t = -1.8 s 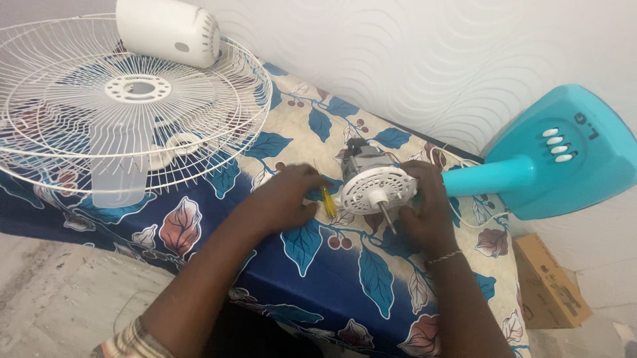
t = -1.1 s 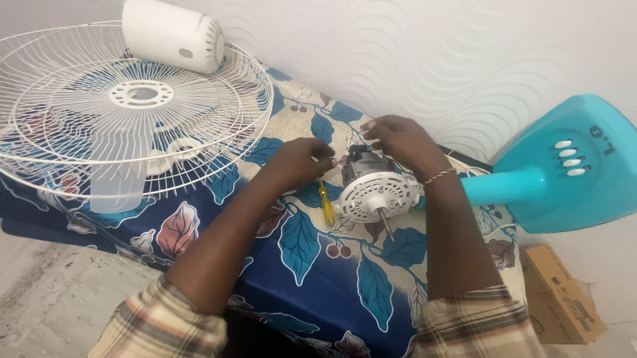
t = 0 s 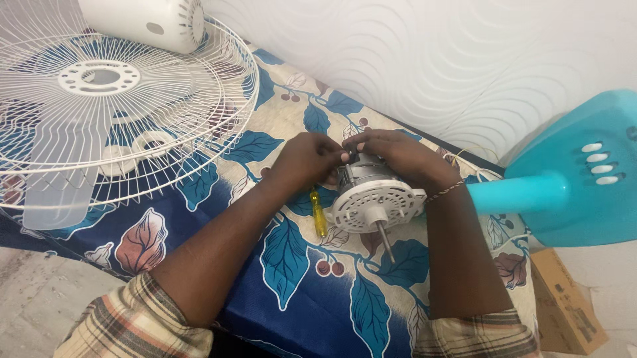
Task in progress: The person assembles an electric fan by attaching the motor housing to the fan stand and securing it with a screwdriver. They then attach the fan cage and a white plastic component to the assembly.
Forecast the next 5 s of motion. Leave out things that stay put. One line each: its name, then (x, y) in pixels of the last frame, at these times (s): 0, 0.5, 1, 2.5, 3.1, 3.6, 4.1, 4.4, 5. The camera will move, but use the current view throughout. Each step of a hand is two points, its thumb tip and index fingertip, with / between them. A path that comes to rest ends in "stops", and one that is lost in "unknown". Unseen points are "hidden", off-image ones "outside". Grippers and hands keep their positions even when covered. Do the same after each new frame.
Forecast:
yellow screwdriver: (317, 211) (317, 211) (317, 211) (316, 207) (310, 170) (307, 119) (303, 131) (306, 134) (305, 136)
left hand: (346, 158)/(341, 156) (347, 161)/(343, 154) (351, 162)/(345, 152) (316, 222)/(320, 195) (305, 198)/(309, 174) (277, 109)/(285, 116) (279, 123)/(282, 124) (284, 126)/(285, 125) (284, 129)/(286, 127)
right hand: (363, 147)/(344, 146) (364, 152)/(348, 149) (368, 151)/(347, 144) (373, 129)/(354, 149) (380, 131)/(359, 146) (376, 129)/(356, 140) stops

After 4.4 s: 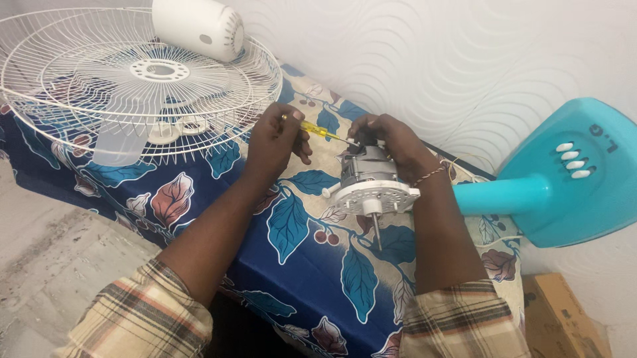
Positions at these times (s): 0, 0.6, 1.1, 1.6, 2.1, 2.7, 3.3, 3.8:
left hand: (298, 116)/(300, 118) (298, 119)/(300, 119) (298, 118)/(298, 120) (303, 123)/(304, 131) (307, 131)/(302, 122) (315, 132)/(304, 126) (296, 118)/(303, 112) (301, 131)/(294, 114)

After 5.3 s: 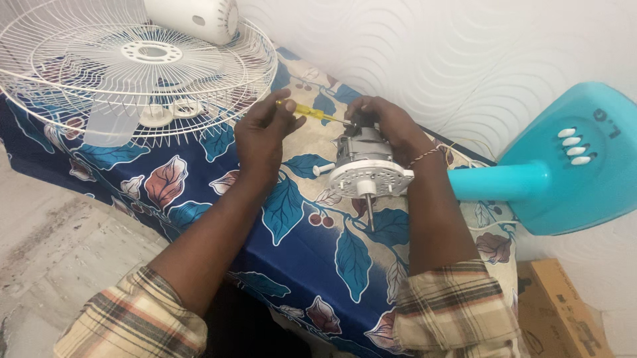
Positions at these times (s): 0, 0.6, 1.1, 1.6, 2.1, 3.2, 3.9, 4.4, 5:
yellow screwdriver: (311, 112) (313, 110) (313, 115) (313, 111) (311, 115) (311, 120) (313, 121) (281, 128) (284, 130)
left hand: (291, 104)/(291, 92) (300, 111)/(293, 88) (296, 111)/(290, 93) (300, 113)/(293, 93) (294, 113)/(294, 97) (305, 117)/(294, 111) (311, 125)/(298, 112) (263, 111)/(260, 110) (271, 109)/(270, 111)

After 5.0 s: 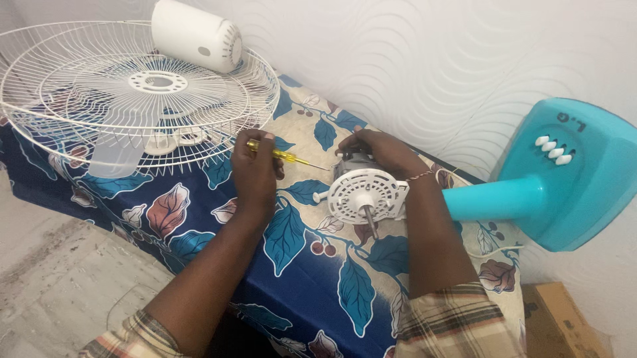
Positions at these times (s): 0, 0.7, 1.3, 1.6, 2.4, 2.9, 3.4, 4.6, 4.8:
yellow screwdriver: (284, 156) (295, 169) (291, 176) (277, 184) hidden hidden (280, 236) stops
fan motor with white faceplate: (362, 188) (361, 190) (363, 191) (362, 196) (352, 192) (363, 187) (365, 188) (366, 174) (365, 173)
turquoise fan stand: (542, 186) (542, 186) (569, 217) (584, 239) (567, 224) (576, 237) (589, 245) (592, 239) (588, 235)
left hand: (270, 136)/(269, 138) (288, 138)/(286, 140) (292, 140)/(270, 127) (291, 147)/(274, 123) (314, 195)/(316, 188) (320, 198)/(323, 164) (356, 221)/(353, 160) (349, 201)/(347, 156) (352, 203)/(347, 157)
right hand: (358, 129)/(342, 150) (429, 84)/(410, 87) (404, 185)/(416, 169) (379, 226)/(381, 176) (340, 218)/(357, 164) (346, 203)/(392, 164) (350, 201)/(399, 173) (366, 206)/(403, 150) (359, 206)/(403, 149)

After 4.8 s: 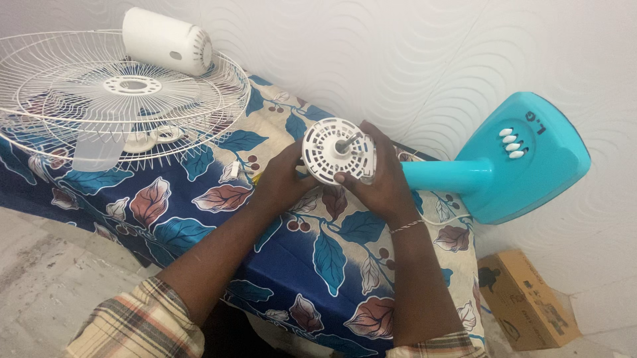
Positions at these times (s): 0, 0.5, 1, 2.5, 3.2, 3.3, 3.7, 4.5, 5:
fan motor with white faceplate: (336, 152) (338, 158) (339, 156) (358, 145) (427, 146) (427, 145) (413, 150) (401, 149) (405, 145)
turquoise fan stand: (500, 168) (505, 167) (502, 167) (505, 158) (498, 240) (498, 241) (500, 231) (507, 228) (505, 219)
left hand: (326, 178)/(319, 138) (308, 176)/(305, 137) (235, 181)/(241, 163) (296, 171)/(299, 147) (293, 161)/(293, 147) (292, 160)/(291, 147) (277, 150)/(281, 142) (289, 141)/(292, 128) (342, 151)/(348, 129)
right hand: (331, 177)/(366, 127) (341, 155)/(341, 152) (342, 152)/(341, 147) (386, 129)/(379, 124) (484, 135)/(475, 137) (481, 135)/(473, 137) (459, 139)/(452, 137) (434, 138)/(426, 135) (430, 135)/(424, 132)

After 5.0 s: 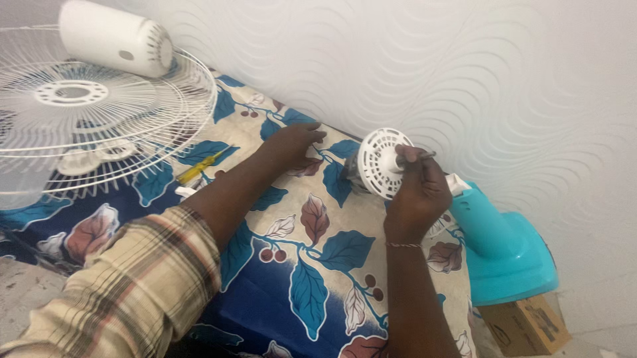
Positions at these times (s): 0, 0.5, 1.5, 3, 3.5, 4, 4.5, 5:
fan motor with white faceplate: (382, 163) (380, 162) (378, 149) (359, 149) (339, 135) (314, 124) (321, 147) (303, 151)
turquoise fan stand: (501, 249) (506, 252) (502, 293) hidden (501, 292) (525, 304) (585, 236) (492, 204)
left hand: (318, 162)/(323, 136) (331, 130)/(331, 127) (372, 164)/(374, 131) (360, 157)/(365, 142) (338, 126)/(339, 126) (310, 113)/(306, 117) (321, 147)/(326, 141) (301, 151)/(304, 145)
right hand: (410, 152)/(404, 148) (405, 152)/(401, 146) (375, 160)/(372, 147) (435, 287)/(442, 279) (478, 289)/(498, 282) (503, 283)/(546, 285) (491, 208)/(515, 194) (415, 193)/(409, 172)

